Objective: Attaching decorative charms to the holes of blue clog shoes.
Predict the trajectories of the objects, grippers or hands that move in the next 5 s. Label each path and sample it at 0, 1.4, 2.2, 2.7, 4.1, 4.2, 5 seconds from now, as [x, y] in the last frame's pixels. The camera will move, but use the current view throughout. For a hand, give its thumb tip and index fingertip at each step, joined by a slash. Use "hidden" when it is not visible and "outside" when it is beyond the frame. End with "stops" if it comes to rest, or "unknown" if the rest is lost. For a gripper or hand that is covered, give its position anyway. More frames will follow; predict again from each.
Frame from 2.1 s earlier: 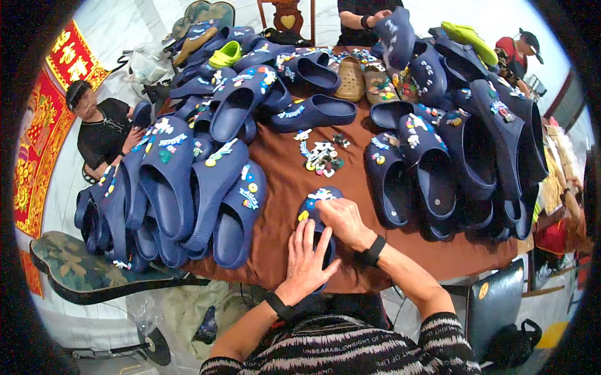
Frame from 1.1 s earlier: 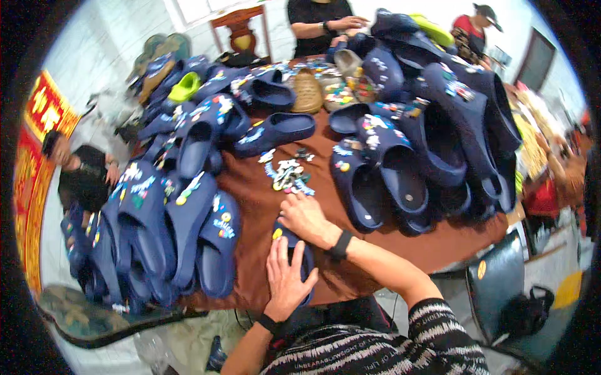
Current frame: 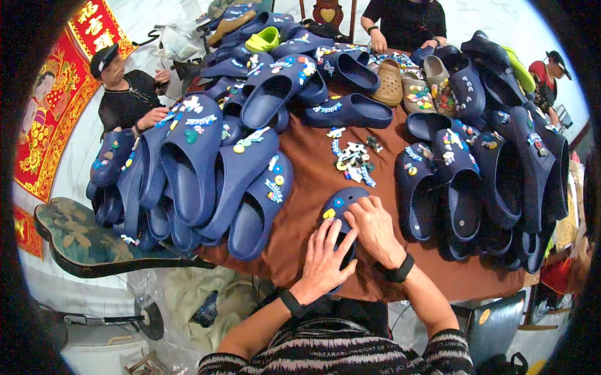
small white charm: hidden [372, 221] [362, 227] [351, 173] hidden hidden hidden
right hand: [347, 216]/[352, 212] [365, 217]/[368, 216] [370, 217]/[367, 220] [354, 179]/[354, 178] [328, 205]/[332, 196] [329, 205]/[332, 199] [316, 218]/[318, 211]

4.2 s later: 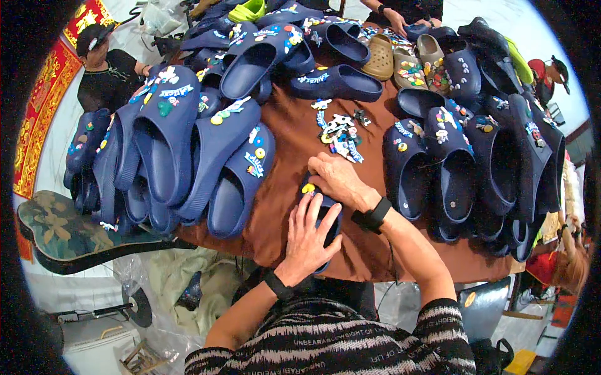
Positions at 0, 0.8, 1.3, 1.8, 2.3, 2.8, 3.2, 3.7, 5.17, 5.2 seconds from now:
navy clog with open holes: [321, 212] [326, 212] [325, 213] [324, 213] [314, 199] stops
white cartoon figure charm: hidden hidden hidden hidden hidden hidden hidden [340, 137] [326, 165] [327, 164]
left hand: [337, 237]/[337, 206] [335, 237]/[335, 206] [335, 237]/[336, 208] [334, 237]/[335, 206] [321, 235]/[323, 202] [324, 232]/[321, 201] stops
right hand: [313, 180]/[317, 173] [300, 193]/[302, 186] [298, 196]/[301, 187] [301, 182]/[310, 179] [340, 136]/[341, 139] [359, 121]/[359, 122] [343, 123]/[345, 116] [343, 143]/[344, 134] [341, 178]/[331, 166] [341, 178]/[331, 165]

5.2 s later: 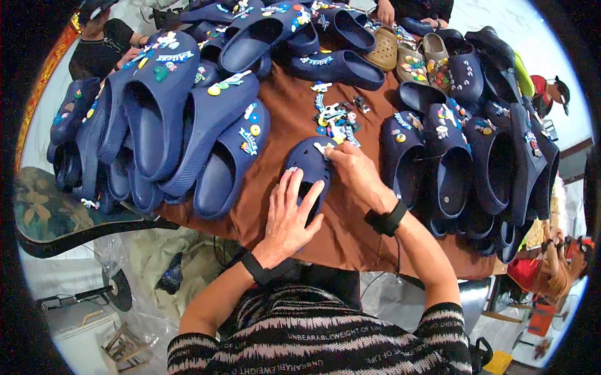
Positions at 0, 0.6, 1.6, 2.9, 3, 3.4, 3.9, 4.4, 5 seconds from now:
white cartoon figure charm: [324, 148] [324, 147] [322, 148] [340, 136] [338, 137] [330, 144] [329, 146] stops
right hand: [337, 164]/[328, 149] [334, 162]/[327, 153] [335, 160]/[328, 153] [349, 139]/[349, 133] [348, 143]/[346, 134] [336, 160]/[332, 153] [337, 158]/[334, 154] [334, 161]/[336, 149] [336, 158]/[331, 147]

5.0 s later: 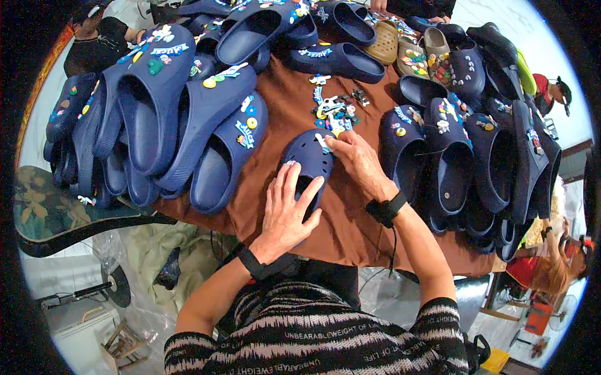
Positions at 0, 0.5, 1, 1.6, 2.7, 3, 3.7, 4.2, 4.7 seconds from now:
blue and white Alice banner charm: hidden hidden [348, 129] [337, 146] [336, 147] [334, 143] [324, 148] [320, 149] [321, 153]
right hand: [335, 151]/[329, 140] [331, 151]/[332, 139] [351, 131]/[355, 128] [341, 150]/[338, 149] [337, 150]/[337, 155] [336, 146]/[338, 148] [328, 149]/[328, 152] [322, 152]/[334, 151] [322, 156]/[331, 130]

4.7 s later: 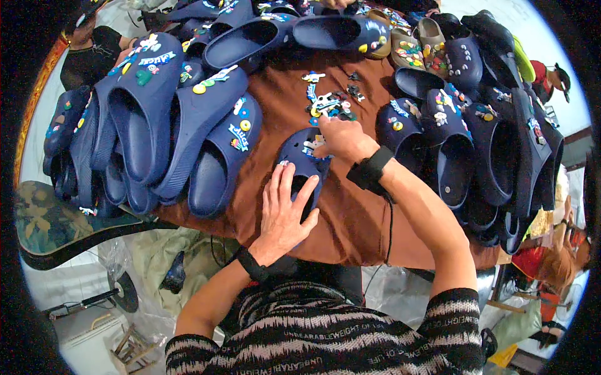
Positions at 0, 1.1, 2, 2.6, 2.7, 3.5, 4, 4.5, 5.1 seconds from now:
navy clog with open holes: [300, 173] [296, 185] stops
navy clog decorated with charms: [340, 34] [340, 34] [322, 57] [318, 53] [306, 54] [299, 58] [306, 64] [295, 68] [295, 71]
left hand: [311, 209]/[314, 176] [315, 88]/[336, 55] [293, 62]/[286, 57] [289, 62]/[280, 58] [282, 64]/[275, 60] [277, 65]/[272, 64] [282, 67]/[274, 64] [271, 77]/[260, 63] [287, 182]/[276, 150]
right hand: [316, 154]/[324, 127] [351, 122]/[349, 115] [321, 85]/[323, 84] [292, 79]/[292, 64] [288, 96]/[291, 85] [312, 117]/[321, 114] [292, 125]/[305, 123] [343, 114]/[341, 111] [336, 171]/[334, 160]

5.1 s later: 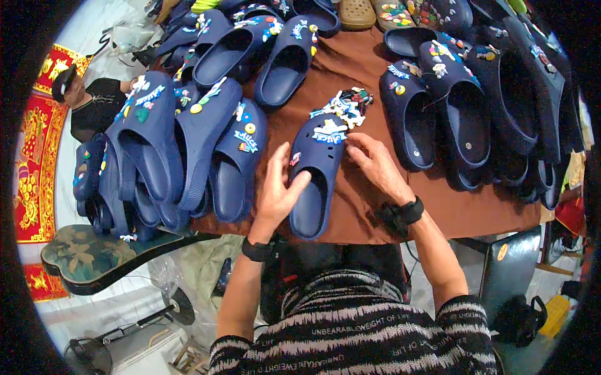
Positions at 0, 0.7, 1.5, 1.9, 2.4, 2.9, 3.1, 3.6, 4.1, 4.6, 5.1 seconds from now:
navy clog with open holes: [315, 174] [330, 197] stops
small round white charm: hidden hidden hidden [367, 125] [365, 167] [349, 170] [349, 171] [345, 171] [347, 172] [348, 170] [342, 170]
left hand: [304, 172]/[287, 144] [313, 205]/[310, 174] [315, 206]/[319, 177] stops
right hand: [350, 151]/[347, 141] [360, 177]/[356, 158] [363, 127]/[365, 117] [372, 124]/[367, 126] [368, 172]/[367, 165] [358, 182]/[352, 171] [362, 183]/[350, 173] [361, 185]/[347, 173] [353, 178]/[348, 167] [351, 178]/[349, 166] [355, 174]/[344, 169]

